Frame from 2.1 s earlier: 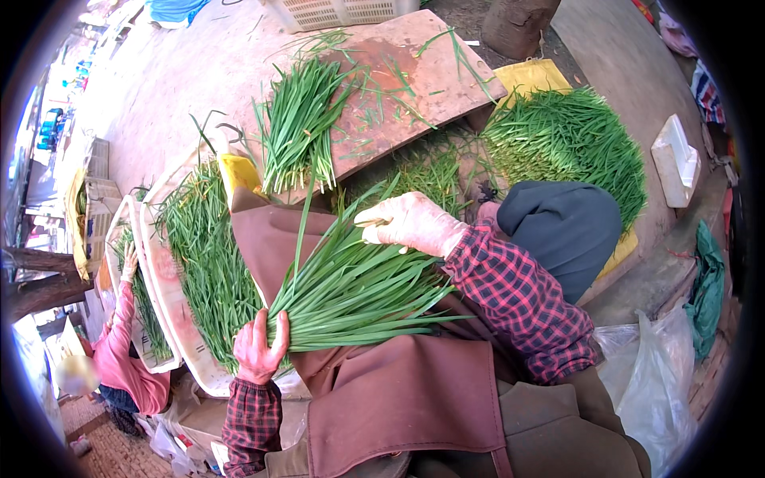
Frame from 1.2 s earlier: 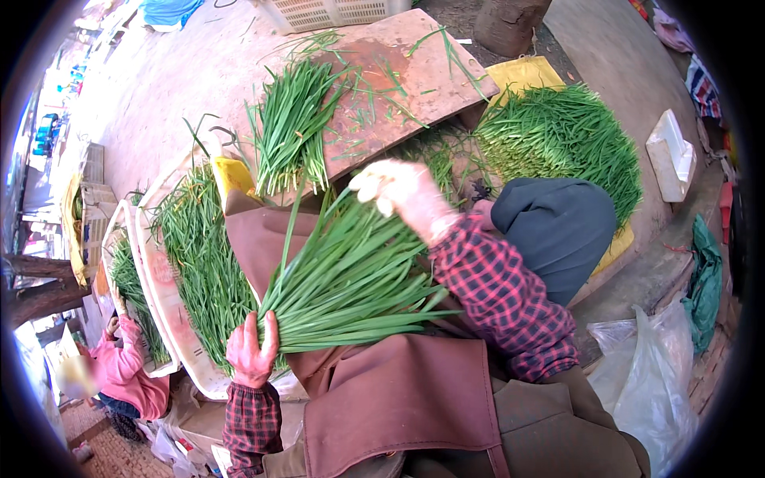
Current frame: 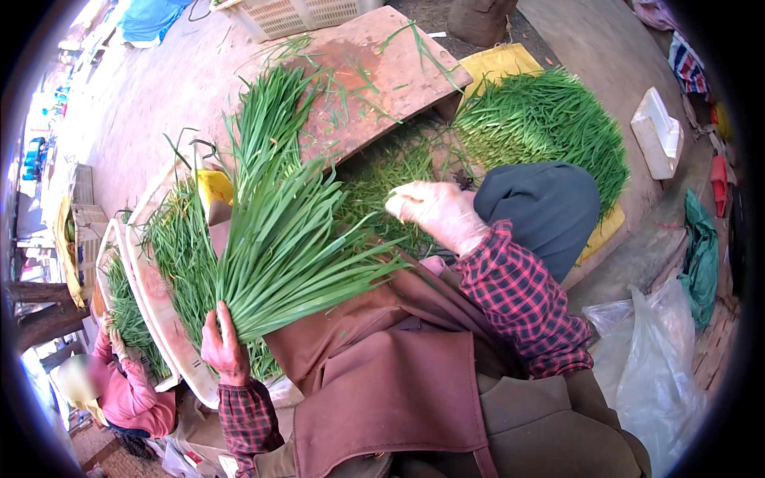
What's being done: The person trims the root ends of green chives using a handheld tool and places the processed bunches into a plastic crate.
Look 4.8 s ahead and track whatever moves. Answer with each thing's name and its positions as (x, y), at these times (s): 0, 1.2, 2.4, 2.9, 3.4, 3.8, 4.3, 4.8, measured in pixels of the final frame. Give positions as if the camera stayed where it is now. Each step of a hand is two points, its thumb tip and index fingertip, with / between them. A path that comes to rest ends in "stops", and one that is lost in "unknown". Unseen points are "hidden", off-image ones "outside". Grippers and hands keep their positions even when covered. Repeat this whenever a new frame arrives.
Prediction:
bunch of green chives: (283, 259) (268, 247) (281, 234) (281, 231) (289, 282) (300, 292) (309, 297) (305, 299)
left hand: (224, 323)/(220, 301) (218, 322)/(207, 296) (239, 314)/(218, 288) (317, 323)/(316, 309) (322, 363)/(317, 340) (318, 386)/(316, 363) (318, 394)/(316, 371) (315, 396)/(313, 372)
right hand: (391, 212)/(388, 192) (355, 266)/(350, 252) (403, 152)/(393, 145) (406, 172)/(398, 155) (312, 227)/(292, 212) (338, 217)/(332, 208) (356, 163)/(352, 165) (333, 202)/(340, 208)

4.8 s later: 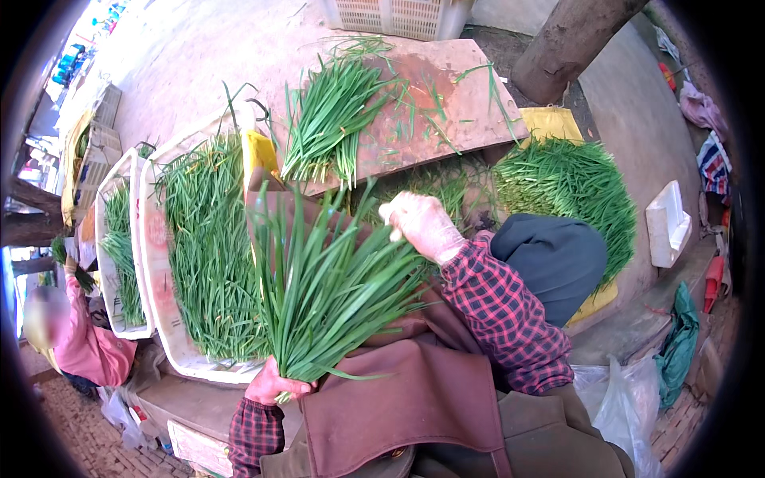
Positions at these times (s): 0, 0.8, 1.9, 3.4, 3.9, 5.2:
bunch of green chives: (323, 293) (303, 276) (325, 274) (324, 276) (328, 278) (323, 266)
left hand: (309, 391)/(311, 366) (301, 369)/(308, 349) (335, 367)/(335, 341) (328, 362)/(333, 335) (338, 364)/(338, 338) (346, 351)/(340, 327)
right hand: (387, 208)/(391, 217) (365, 238)/(354, 228) (337, 274)/(335, 261) (363, 253)/(359, 246) (329, 261)/(331, 241) (340, 266)/(343, 262)

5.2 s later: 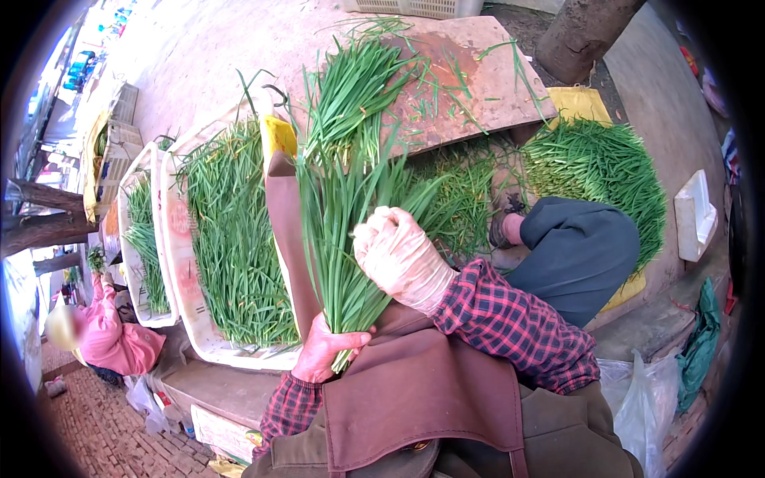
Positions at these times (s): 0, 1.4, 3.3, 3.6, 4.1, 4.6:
bunch of green chives: (347, 251) (361, 246) (366, 240) (350, 231) stops
left hand: (369, 338)/(364, 313) (372, 334)/(363, 312) (370, 328)/(364, 310) (354, 322)/(355, 301) (353, 322)/(359, 297) (359, 327)/(365, 299)
right hand: (363, 251)/(366, 247) (390, 274)/(382, 265) (413, 183)/(406, 203) (482, 193)/(496, 167) (393, 245)/(387, 231) (377, 235)/(385, 197)

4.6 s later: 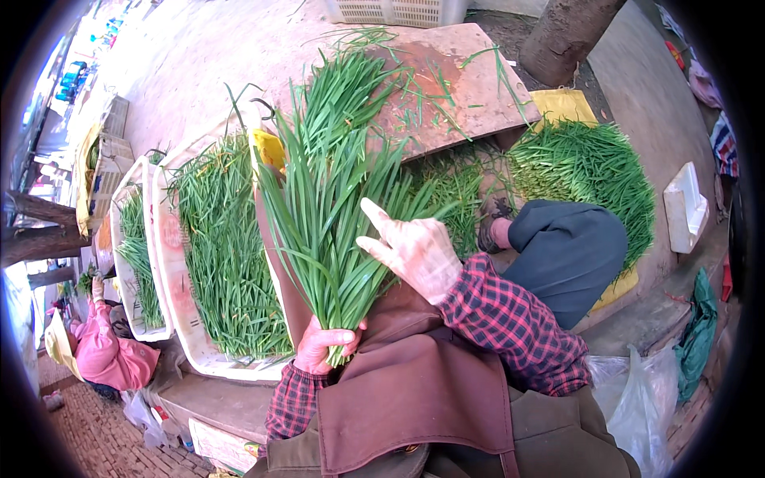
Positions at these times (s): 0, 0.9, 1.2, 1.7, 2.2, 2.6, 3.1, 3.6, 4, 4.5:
bunch of green chives: (337, 237) (337, 239) (337, 242) (339, 248) (322, 192) (356, 226) (351, 253) (350, 266) (353, 269) (342, 268)
left hand: (351, 336)/(356, 307) (349, 338)/(355, 313) (346, 339)/(355, 312) (332, 349)/(337, 325) (239, 252)/(250, 219) (265, 273)/(280, 251) (267, 287)/(275, 274) (271, 297)/(286, 284) (271, 299)/(285, 289) (259, 303)/(267, 293)
right hand: (363, 244)/(370, 207) (361, 233)/(368, 231) (375, 219)/(384, 221) (435, 172)/(435, 178) (498, 159)/(494, 148) (477, 163)/(471, 141) (409, 251)/(416, 250) (365, 234)/(386, 232) (415, 202)/(408, 203) (456, 175)/(450, 178)

